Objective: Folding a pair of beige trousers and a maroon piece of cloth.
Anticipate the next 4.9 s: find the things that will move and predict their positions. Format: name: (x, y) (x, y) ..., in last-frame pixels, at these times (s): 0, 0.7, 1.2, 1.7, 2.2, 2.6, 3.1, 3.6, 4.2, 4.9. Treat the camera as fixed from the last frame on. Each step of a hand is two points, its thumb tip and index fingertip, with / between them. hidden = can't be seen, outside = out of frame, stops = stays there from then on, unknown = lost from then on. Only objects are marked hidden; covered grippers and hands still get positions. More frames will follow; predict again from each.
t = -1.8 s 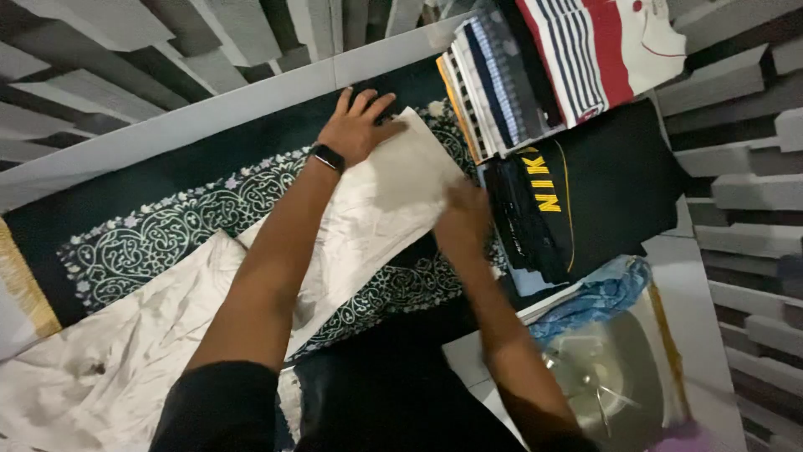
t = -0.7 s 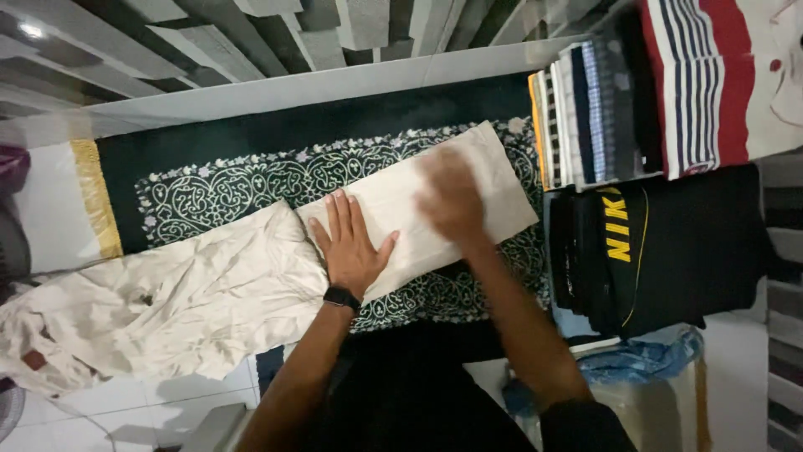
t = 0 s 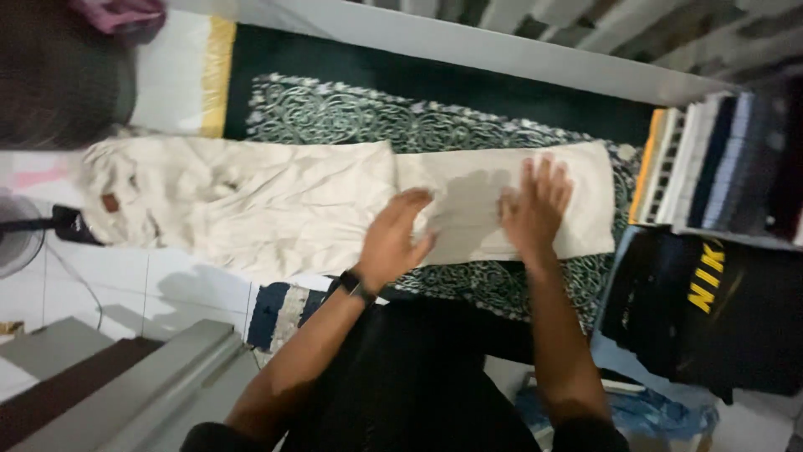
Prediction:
beige trousers: (345, 207) (321, 212) (292, 214) (300, 213) (341, 201) (351, 210) (356, 209) (350, 212) (343, 211) (356, 213)
left hand: (432, 233)/(426, 197) (223, 238)/(220, 219) (202, 257)/(190, 204) (337, 319)/(366, 233) (335, 277)/(340, 254) (341, 279)/(343, 270) (334, 282)/(340, 277) (338, 290)/(343, 284) (404, 192)/(395, 165) (360, 168)/(350, 156)
right hand: (505, 190)/(531, 160) (243, 205)/(234, 185) (203, 177)/(214, 168) (479, 181)/(475, 179) (611, 187)/(615, 190) (597, 175)/(602, 182) (624, 166)/(623, 166) (619, 143)/(620, 153) (620, 188)/(632, 194) (620, 144)/(637, 138)

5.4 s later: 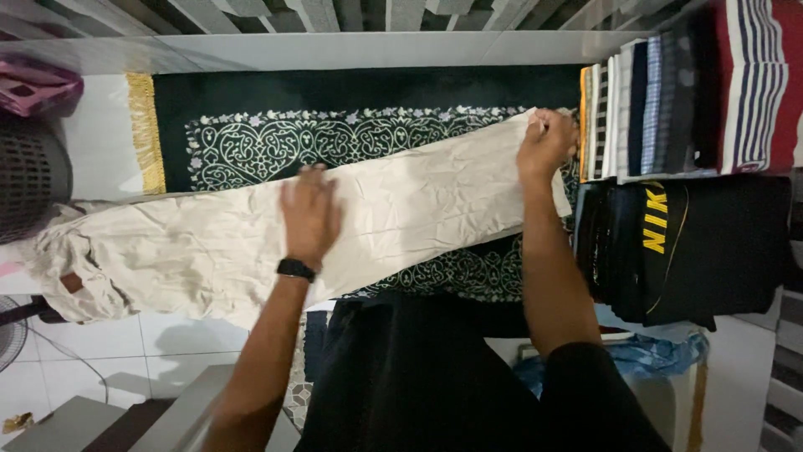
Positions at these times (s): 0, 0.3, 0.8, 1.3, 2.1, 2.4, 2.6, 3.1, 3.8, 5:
beige trousers: (301, 236) (295, 235) (304, 230) (298, 237) (274, 239) (245, 240) (248, 234) (224, 246) (252, 235) (238, 234)
left hand: (341, 201)/(332, 180) (392, 221)/(358, 163) (404, 228)/(364, 161) (294, 232)/(263, 196) (158, 245)/(127, 210) (56, 259)/outside (45, 262)/(6, 246) (52, 254)/(2, 246) (66, 281)/(46, 283) (53, 270)/(32, 266)
right hand: (534, 117)/(539, 116) (510, 147)/(525, 126) (500, 163)/(533, 139) (463, 178)/(478, 142) (304, 216)/(305, 179) (307, 208)/(302, 174) (290, 198)/(282, 164) (130, 275)/(108, 271) (92, 218)/(87, 207) (80, 207)/(81, 197)

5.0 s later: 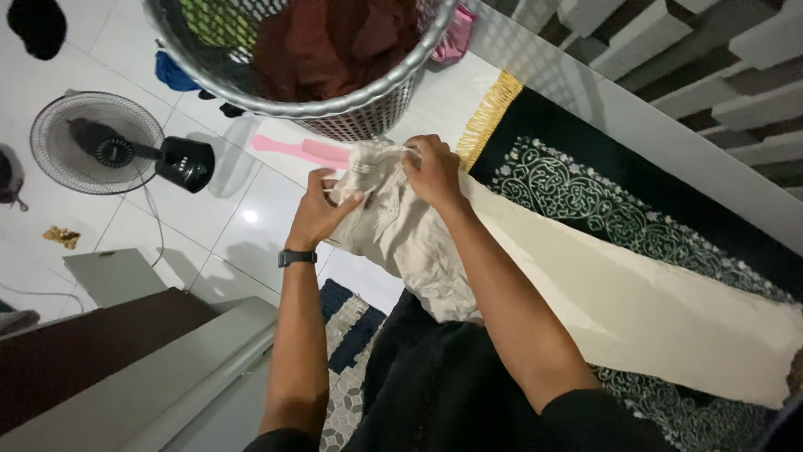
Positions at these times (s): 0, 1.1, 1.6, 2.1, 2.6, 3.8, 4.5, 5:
beige trousers: (533, 274) (530, 283) (614, 322) (625, 306) (598, 289) (577, 274) (581, 276) (592, 285)
left hand: (362, 195)/(331, 174) (377, 198)/(369, 182) (433, 178)/(424, 167) (511, 247)/(515, 222) (480, 303)/(498, 278) (466, 307)/(446, 300) (454, 258)/(441, 249) (502, 292)/(483, 212)
right hand: (406, 156)/(410, 147) (755, 364)/(779, 382) outside (792, 397)/outside (548, 275)/(558, 247) (561, 191)/(574, 189) (568, 200)/(589, 172) (549, 282)/(592, 255)

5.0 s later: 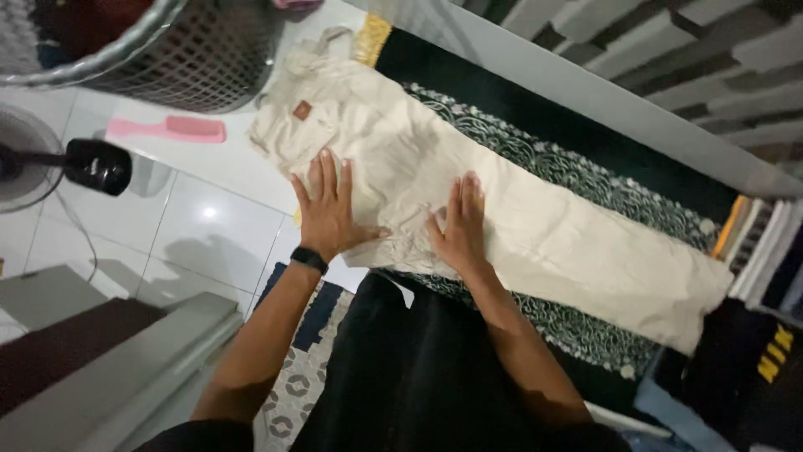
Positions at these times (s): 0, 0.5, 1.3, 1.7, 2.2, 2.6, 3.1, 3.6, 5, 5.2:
beige trousers: (464, 207) (463, 214) (468, 216) (472, 218) (482, 210) (464, 209) (458, 215) (461, 213) (473, 217) (463, 216)
left hand: (385, 235)/(343, 159) (449, 212)/(441, 165) (473, 177)/(490, 165) (622, 299)/(638, 243) (561, 219)/(576, 194) (405, 123)/(409, 96) (486, 205)/(497, 179) (519, 249)/(534, 223) (512, 248)/(514, 192) (521, 264)/(515, 192)
right hand: (428, 215)/(458, 178) (482, 235)/(505, 207) (655, 259)/(658, 248) (626, 272)/(636, 257) (708, 271)/(713, 256) (705, 258)/(712, 252) (666, 317)/(667, 318) (694, 312)/(698, 293) (572, 262)/(603, 242) (643, 276)/(684, 269)

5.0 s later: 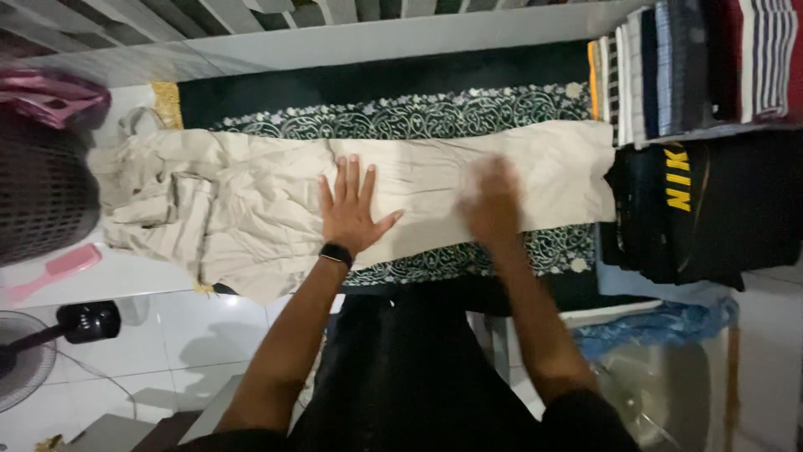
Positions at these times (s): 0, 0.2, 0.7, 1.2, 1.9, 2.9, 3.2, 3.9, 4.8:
beige trousers: (345, 203) (336, 207) (336, 204) (338, 197) (309, 194) (289, 197) (248, 199) (328, 201) (334, 199)
left hand: (393, 212)/(366, 163) (406, 222)/(366, 163) (404, 242)/(401, 212) (293, 220)/(274, 190) (118, 246)/(66, 261) (39, 249)/outside (266, 266)/(224, 184) (362, 247)/(328, 202) (429, 205)/(405, 165)
right hand: (460, 195)/(477, 163) (533, 173)/(563, 148) (418, 163)/(420, 128) (291, 224)/(275, 194) (294, 217)/(282, 184) (267, 177)/(257, 144) (316, 191)/(280, 185) (569, 154)/(572, 147) (611, 154)/(631, 132)

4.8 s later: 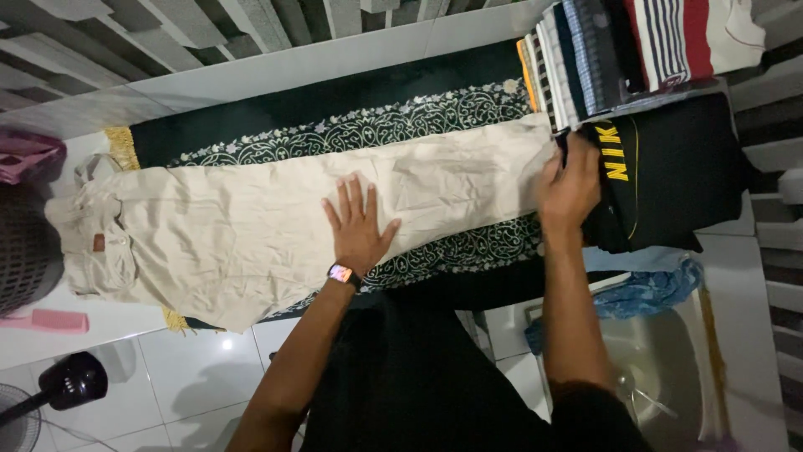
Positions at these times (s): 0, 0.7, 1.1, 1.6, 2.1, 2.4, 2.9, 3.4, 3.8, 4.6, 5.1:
beige trousers: (301, 223) (295, 226) (263, 234) (244, 239) (246, 238) (240, 239) (249, 240) (258, 237) (258, 239) (254, 231) (249, 212)
left hand: (397, 218)/(370, 182) (489, 199)/(477, 164) (335, 179)/(379, 158) (318, 211)/(320, 194) (323, 216)/(317, 211) (312, 217)/(296, 214) (426, 246)/(405, 240) (444, 234)/(446, 250) (434, 248)/(444, 251) (428, 237)/(360, 221) (404, 225)/(344, 205)
right hand: (556, 153)/(571, 131) (521, 185)/(529, 178) (384, 265)/(383, 251) (378, 210)/(365, 180) (418, 181)/(419, 163) (412, 173)/(408, 155) (420, 168)/(407, 157) (414, 164)/(411, 156) (403, 163)/(407, 154) (381, 197)/(354, 176) (360, 213)/(337, 196)

